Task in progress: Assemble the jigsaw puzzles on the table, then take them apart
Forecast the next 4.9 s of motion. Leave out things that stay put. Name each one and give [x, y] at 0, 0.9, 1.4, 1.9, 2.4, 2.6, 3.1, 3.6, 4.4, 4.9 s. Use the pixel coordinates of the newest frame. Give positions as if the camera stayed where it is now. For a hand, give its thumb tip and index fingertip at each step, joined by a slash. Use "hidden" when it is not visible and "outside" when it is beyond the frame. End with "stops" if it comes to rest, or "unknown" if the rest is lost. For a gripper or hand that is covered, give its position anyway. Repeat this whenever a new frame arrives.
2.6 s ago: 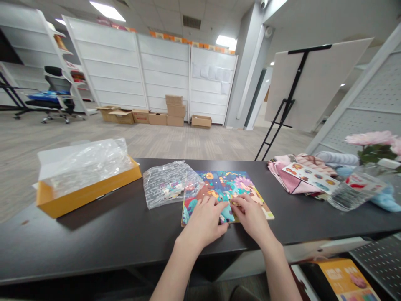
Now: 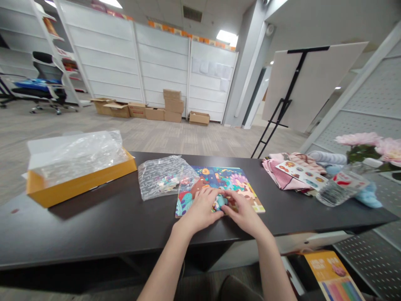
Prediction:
teal puzzle pieces: [221, 201] [252, 197] [243, 193] [219, 190] [211, 203] [214, 198] [191, 191] [182, 187] hidden hidden
blue leaf puzzle pieces with orange backs: hidden hidden hidden hidden hidden [196, 210] [196, 210] [197, 210] [198, 210] [205, 211]
blue corner puzzle piece with orange back: [180, 208] [180, 208] [180, 208] [180, 208] [180, 208] [180, 208] [180, 208] [180, 208] [180, 208] [192, 211]
left hand: [222, 212]/[226, 196] [225, 214]/[223, 194] [217, 217]/[220, 197] [211, 206]/[215, 193] [212, 207]/[217, 191] [188, 184]/[188, 175] [178, 185]/[180, 187] [175, 186]/[176, 183] [173, 193]/[178, 182] [192, 222]/[197, 201]
right hand: [224, 206]/[222, 194] [249, 200]/[253, 194] [240, 197]/[243, 189] [215, 192]/[216, 188] [216, 204]/[213, 201] [220, 200]/[217, 196] [195, 199]/[193, 192] [181, 201]/[183, 177] [204, 215]/[205, 211] [213, 216]/[214, 211]

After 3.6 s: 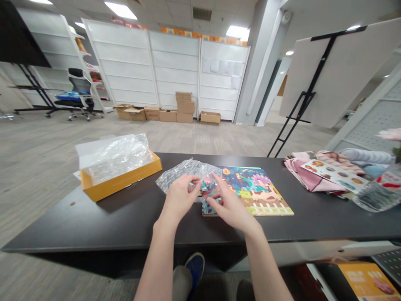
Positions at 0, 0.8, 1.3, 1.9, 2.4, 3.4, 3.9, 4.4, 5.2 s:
dark blue jigsaw puzzle: [236, 183] [235, 185] [239, 185] [244, 184] stops
blue leaf puzzle pieces with orange backs: [223, 208] [222, 208] [230, 209] [243, 212] [242, 210] [238, 207] [237, 203] [237, 203] [235, 199]
blue corner puzzle piece with orange back: [207, 209] [207, 209] [218, 209] [231, 212] [229, 210] [224, 207] stops
left hand: [200, 184]/[200, 182] [198, 191]/[202, 181] [218, 220]/[220, 200] [230, 222]/[233, 209] [229, 216]/[232, 208] [210, 196]/[214, 185] [225, 213]/[226, 204] [225, 212]/[226, 203] [227, 215]/[226, 201]
right hand: [207, 199]/[208, 176] [228, 214]/[229, 209] [238, 215]/[239, 210] [249, 216]/[248, 212] [247, 214]/[245, 209] [244, 208]/[245, 206] [244, 206]/[244, 207] [244, 204]/[244, 206] [243, 195]/[243, 202]

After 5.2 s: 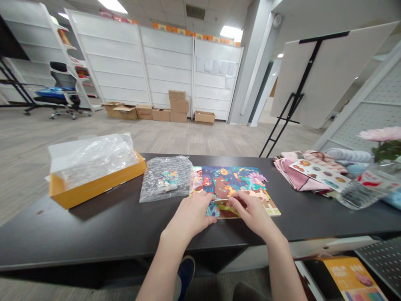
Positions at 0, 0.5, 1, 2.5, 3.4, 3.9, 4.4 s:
blue leaf puzzle pieces with orange backs: [222, 201] [224, 201] [219, 195] [220, 196] [217, 197] [189, 190] hidden
left hand: [214, 218]/[214, 204] [219, 210]/[224, 204] [217, 197]/[217, 195] [214, 199]/[223, 192] [184, 191]/[193, 184] [179, 184]/[183, 183] [190, 196]/[195, 190]
right hand: [231, 198]/[231, 205] [227, 200]/[226, 207] [230, 198]/[229, 188] [228, 195]/[228, 191] [226, 197]/[222, 196] [196, 196]/[194, 191] [215, 199]/[214, 193]

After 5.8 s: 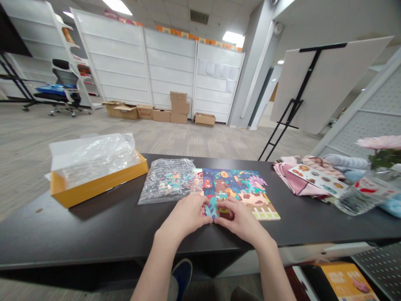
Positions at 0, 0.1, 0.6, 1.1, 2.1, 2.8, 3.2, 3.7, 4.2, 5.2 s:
blue corner puzzle piece with orange back: [212, 211] [212, 212] [213, 213] [214, 209] [214, 203] [215, 202] [229, 194] [228, 195] [229, 195] [223, 199]
teal and red puzzle piece with orange back: [212, 201] [212, 201] [212, 201] [212, 201] hidden hidden [210, 202] [207, 193] [206, 192] [208, 195]
left hand: [210, 218]/[208, 213] [209, 219]/[210, 211] [210, 221]/[211, 209] [212, 217]/[210, 208] [204, 202]/[209, 203] [203, 201]/[210, 201] [200, 203]/[206, 202] [202, 200]/[207, 197] [201, 189]/[205, 184] [215, 197]/[215, 191]
right hand: [216, 218]/[215, 210] [216, 221]/[215, 210] [216, 225]/[216, 207] [214, 216]/[215, 212] [218, 206]/[216, 206] [223, 206]/[220, 204] [236, 197]/[235, 198] [234, 197]/[234, 200] [236, 198]/[236, 200] [229, 201]/[227, 203]

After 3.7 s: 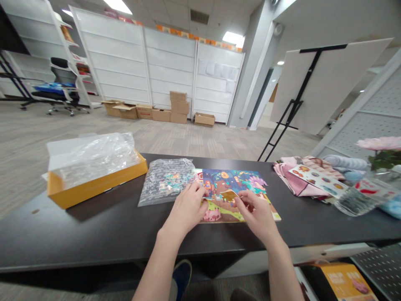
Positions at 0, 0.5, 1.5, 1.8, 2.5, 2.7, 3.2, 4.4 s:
blue corner puzzle piece with orange back: [229, 196] [230, 196] [224, 200] [225, 199] [218, 199] [218, 200] [220, 198] hidden
teal and red puzzle piece with orange back: [207, 194] [206, 192] [208, 195] [205, 193] [213, 196] [214, 200] hidden hidden
left hand: [202, 200]/[207, 198] [201, 190]/[205, 185] [216, 197]/[216, 192] [217, 193]/[213, 192] [226, 197]/[222, 201] [228, 208]/[222, 204] [172, 195]/[178, 189] [177, 185]/[179, 186]
right hand: [235, 198]/[235, 201] [237, 199]/[237, 201] [230, 202]/[228, 204] [232, 201]/[231, 204] [224, 202]/[225, 203] [224, 203]/[224, 195] [228, 199]/[230, 197] [176, 213]/[164, 190]

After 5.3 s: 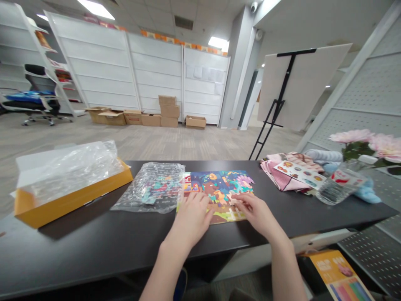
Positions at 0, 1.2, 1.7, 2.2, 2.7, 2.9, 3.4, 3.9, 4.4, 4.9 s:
dark blue jigsaw puzzle: [220, 186] [223, 192] stops
left hand: [211, 208]/[211, 207] [225, 223]/[224, 211] [223, 222]/[224, 204] [221, 226]/[222, 211] [223, 227]/[225, 213] [225, 224]/[226, 213] [223, 222]/[224, 210] stops
right hand: [239, 202]/[234, 202] [229, 219]/[230, 218] [229, 219]/[230, 216] [266, 199]/[266, 201] [251, 200]/[259, 200] [255, 196]/[260, 196] [256, 196]/[256, 198] [253, 201]/[251, 195] [253, 201]/[254, 196] [255, 199]/[254, 193]

